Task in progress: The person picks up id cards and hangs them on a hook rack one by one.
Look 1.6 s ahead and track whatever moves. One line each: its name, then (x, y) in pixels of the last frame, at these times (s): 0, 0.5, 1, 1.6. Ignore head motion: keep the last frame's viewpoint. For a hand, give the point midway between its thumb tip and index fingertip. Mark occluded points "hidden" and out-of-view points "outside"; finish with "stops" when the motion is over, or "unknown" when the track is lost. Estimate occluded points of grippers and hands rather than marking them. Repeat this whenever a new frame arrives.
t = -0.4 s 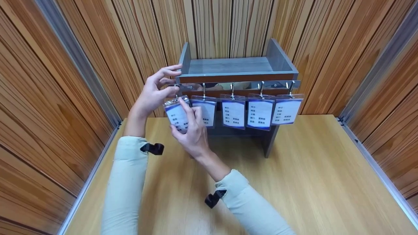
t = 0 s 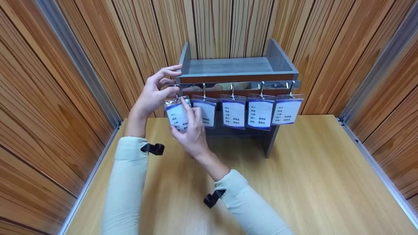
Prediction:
right hand: (179, 112) (183, 115) (186, 123) (192, 134)

